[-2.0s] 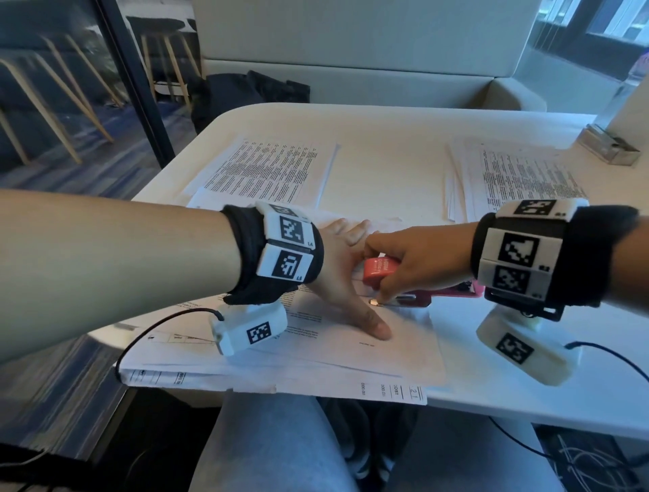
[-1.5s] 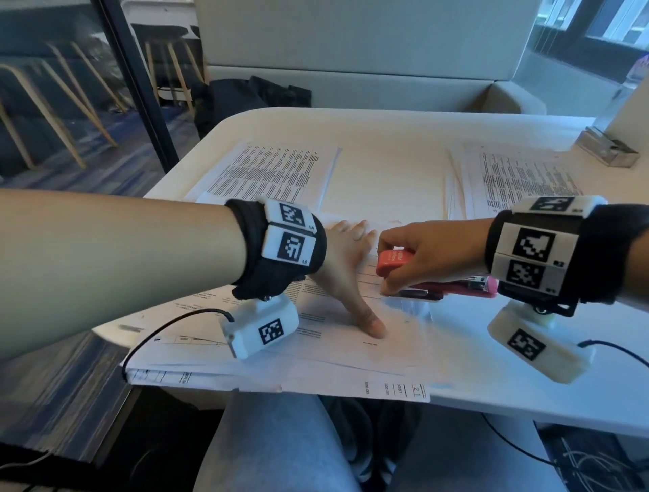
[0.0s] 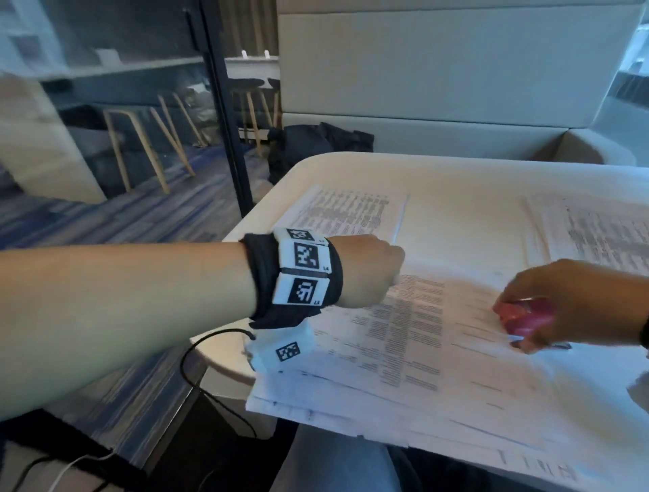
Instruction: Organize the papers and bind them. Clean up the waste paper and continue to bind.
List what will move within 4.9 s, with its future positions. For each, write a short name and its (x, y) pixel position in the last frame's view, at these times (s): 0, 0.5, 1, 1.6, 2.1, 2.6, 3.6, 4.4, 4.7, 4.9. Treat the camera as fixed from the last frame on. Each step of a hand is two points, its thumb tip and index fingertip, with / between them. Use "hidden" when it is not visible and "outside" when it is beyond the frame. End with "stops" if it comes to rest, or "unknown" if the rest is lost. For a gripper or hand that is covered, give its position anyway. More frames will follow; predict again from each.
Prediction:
red stapler: hidden hidden hidden hidden hidden hidden (532, 298) (496, 303) (497, 303) (492, 311)

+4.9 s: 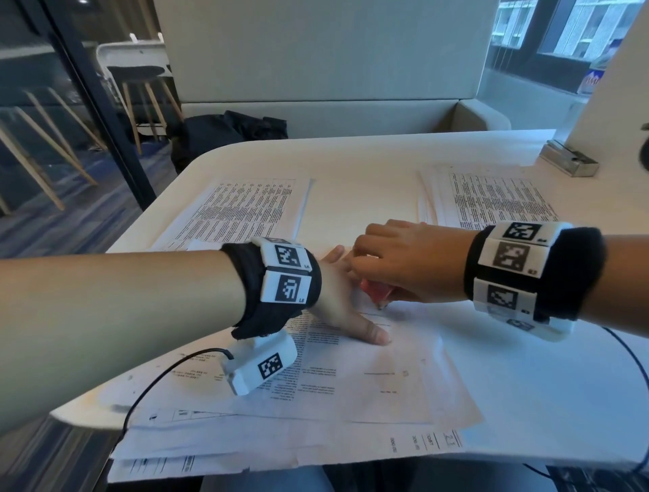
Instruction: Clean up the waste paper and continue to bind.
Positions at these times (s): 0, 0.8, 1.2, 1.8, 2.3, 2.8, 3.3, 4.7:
red stapler: (380, 291) (419, 288) (429, 284) (432, 281) (433, 274) (414, 281) (398, 285) hidden
left hand: (391, 341)/(386, 286) (388, 344)/(377, 254) (389, 342)/(373, 254) (391, 339)/(372, 252) (388, 339)/(364, 247) (340, 296)/(347, 282) (368, 309)/(367, 295) unknown
right hand: (374, 303)/(358, 275) (376, 299)/(380, 277) (376, 295)/(383, 275) (379, 289)/(385, 272) (375, 280)/(383, 258) (369, 293)/(379, 261) (379, 321)/(383, 278) unknown

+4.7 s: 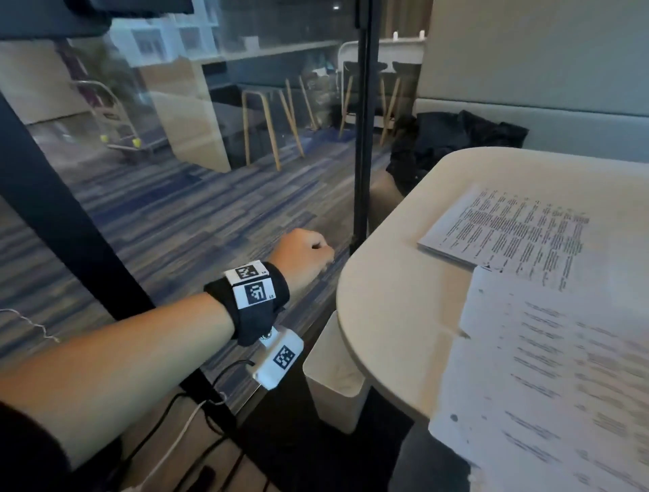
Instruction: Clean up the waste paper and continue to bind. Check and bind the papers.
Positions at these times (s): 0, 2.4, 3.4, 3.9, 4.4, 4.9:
stack of printed sheets: (563, 385) (563, 385) (545, 399) outside outside outside

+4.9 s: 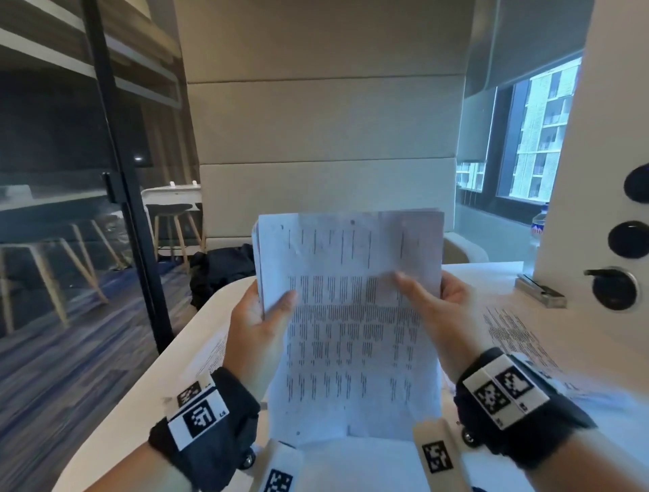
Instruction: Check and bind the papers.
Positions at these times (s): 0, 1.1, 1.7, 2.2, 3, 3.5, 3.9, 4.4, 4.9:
red stapler: hidden hidden (498, 425) (491, 225) (370, 212) (395, 232) (414, 201) (406, 323) (393, 430)
stack of printed sheets: (350, 325) (355, 306) (334, 333) (359, 343) (426, 395) (399, 408) (400, 414) (284, 325) (259, 333)
left hand: (295, 289)/(294, 270) (320, 332)/(323, 329) (293, 336)/(295, 337) (300, 328)/(320, 333) (356, 347)/(357, 383) (353, 347)/(339, 380) (348, 326)/(345, 354) (239, 285)/(239, 290) (230, 303)/(216, 306)
right hand: (393, 276)/(393, 280) (381, 331)/(384, 319) (477, 432)/(478, 399) (510, 180)/(492, 193) (384, 147)/(360, 205) (388, 197)/(377, 223) (431, 160)/(418, 171) (372, 305)/(383, 299) (373, 438)/(369, 424)

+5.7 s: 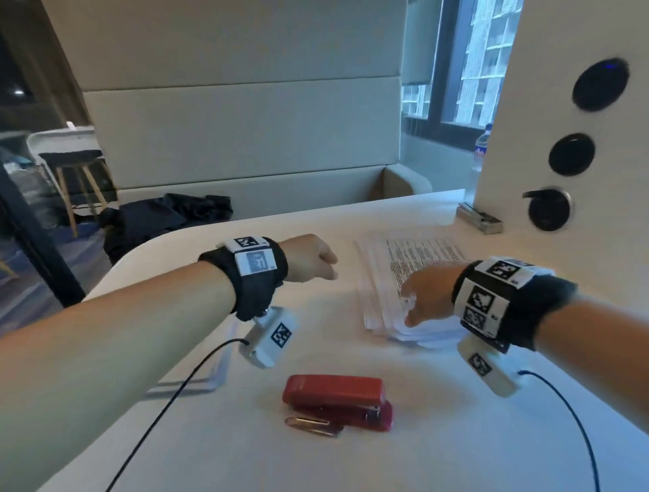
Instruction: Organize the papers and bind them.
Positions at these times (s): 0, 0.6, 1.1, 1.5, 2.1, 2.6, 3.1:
paper stack with handwritten "Tasklist" title: (416, 269) (433, 284) (438, 271) (453, 251) (480, 244) (477, 179) (430, 118)
left hand: (337, 273)/(332, 260) (387, 277)/(366, 268) (395, 270)/(383, 266) (405, 248)/(392, 241) (426, 246)/(396, 244) (386, 234)/(374, 230) (326, 178)/(318, 184)
right hand: (398, 321)/(403, 297) (435, 353)/(405, 329) (429, 349)/(405, 327) (440, 237)/(445, 189) (464, 152)/(475, 149) (527, 55)/(532, 63) (571, 35)/(574, 34)

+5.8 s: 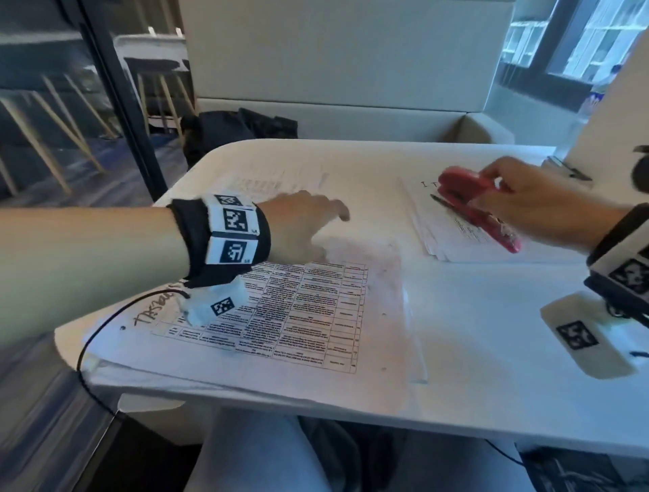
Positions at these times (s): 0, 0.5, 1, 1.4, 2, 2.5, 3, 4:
red stapler: (477, 206) (403, 295) (383, 302) (375, 302) (366, 315) (403, 308) (411, 305) (405, 300)
left hand: (332, 258)/(346, 215) (368, 352)/(374, 257) (372, 354)/(383, 265) (371, 355)/(382, 273) (372, 352)/(387, 284) (373, 354)/(390, 290) (371, 355)/(384, 275) (373, 352)/(378, 270)
right hand: (470, 198)/(472, 189) (392, 303)/(393, 288) (372, 315)/(368, 286) (367, 318)/(360, 281) (366, 321)/(355, 301) (360, 323)/(355, 292) (360, 317)/(352, 299) (365, 317)/(364, 288)

